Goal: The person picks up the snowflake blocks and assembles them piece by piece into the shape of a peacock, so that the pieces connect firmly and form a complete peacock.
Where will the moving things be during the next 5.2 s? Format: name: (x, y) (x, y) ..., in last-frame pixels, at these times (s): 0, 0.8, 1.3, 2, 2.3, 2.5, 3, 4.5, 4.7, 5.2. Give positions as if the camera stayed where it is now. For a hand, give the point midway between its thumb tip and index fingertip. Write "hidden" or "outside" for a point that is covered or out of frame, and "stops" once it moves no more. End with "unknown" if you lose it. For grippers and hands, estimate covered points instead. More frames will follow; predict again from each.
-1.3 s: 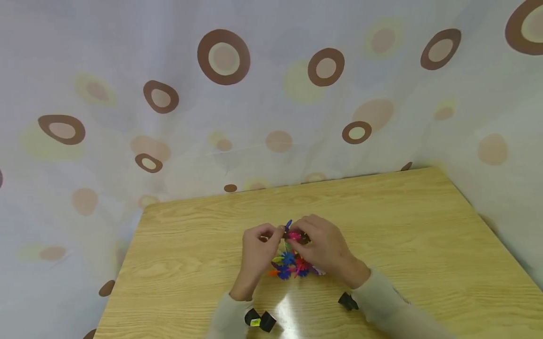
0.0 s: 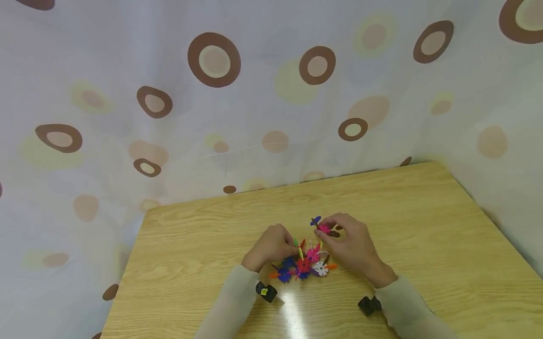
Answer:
large multicolored snowflake block assembly: (303, 263) (303, 258) (302, 258) (299, 255) (295, 252) (293, 254) (287, 253) stops
small blue, brown, pink and yellow snowflake block section: (325, 229) (323, 231) (324, 232) (324, 231) (326, 230) (321, 235) (309, 242) (302, 248) stops
left hand: (300, 251) (302, 241) (304, 238) (299, 232) (298, 234) (297, 235) (290, 235) (282, 235) (282, 235) (284, 239)
right hand: (323, 229) (322, 232) (323, 232) (323, 232) (326, 227) (323, 231) (315, 238) (308, 240) stops

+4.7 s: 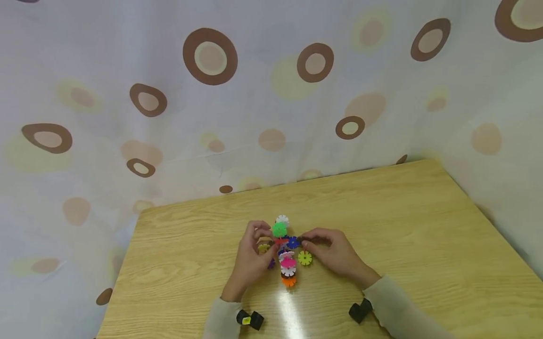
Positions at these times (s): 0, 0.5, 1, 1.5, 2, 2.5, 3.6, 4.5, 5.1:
large multicolored snowflake block assembly: (284, 251) (285, 252) (286, 251) (288, 252) (281, 254) (282, 256) (282, 258) (276, 256) (273, 255)
small blue, brown, pink and yellow snowflake block section: (300, 247) (301, 246) (302, 245) (301, 249) (297, 252) (297, 253) (296, 255) (291, 252) (290, 251)
left hand: (281, 234) (282, 239) (280, 243) (282, 244) (275, 246) (277, 246) (276, 249) (272, 245) (270, 244)
right hand: (305, 239) (307, 240) (309, 239) (309, 241) (304, 248) (303, 251) (299, 249) (297, 247) (294, 245)

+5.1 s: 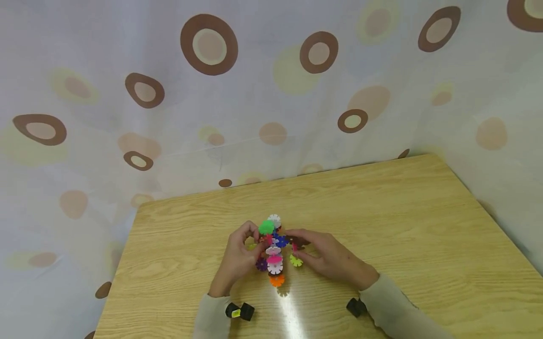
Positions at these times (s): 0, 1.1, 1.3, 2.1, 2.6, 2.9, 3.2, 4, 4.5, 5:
large multicolored snowflake block assembly: (273, 250) (271, 251) (271, 252) (271, 252) (272, 252) (272, 252) (273, 251) (289, 247) stops
small blue, brown, pink and yellow snowflake block section: (290, 247) (290, 247) (290, 248) (291, 249) (291, 249) (291, 249) (290, 246) (293, 233) (292, 231) (291, 229)
left hand: (270, 239) (270, 238) (270, 239) (270, 240) (271, 241) (271, 241) (271, 240) (284, 246) (297, 248) (267, 244)
right hand: (294, 240) (294, 241) (293, 242) (294, 243) (294, 244) (294, 245) (295, 239) (297, 226) (295, 222) (314, 225)

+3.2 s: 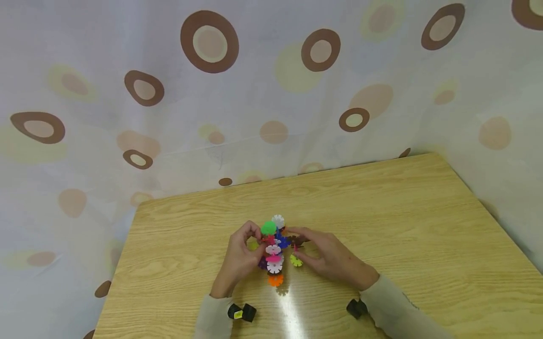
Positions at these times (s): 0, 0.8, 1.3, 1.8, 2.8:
large multicolored snowflake block assembly: (273, 250) (290, 247) stops
small blue, brown, pink and yellow snowflake block section: (291, 246) (294, 233) stops
left hand: (271, 239) (284, 246) (298, 248) (267, 244) (278, 246)
right hand: (295, 239) (298, 226) (296, 222) (315, 225) (313, 234)

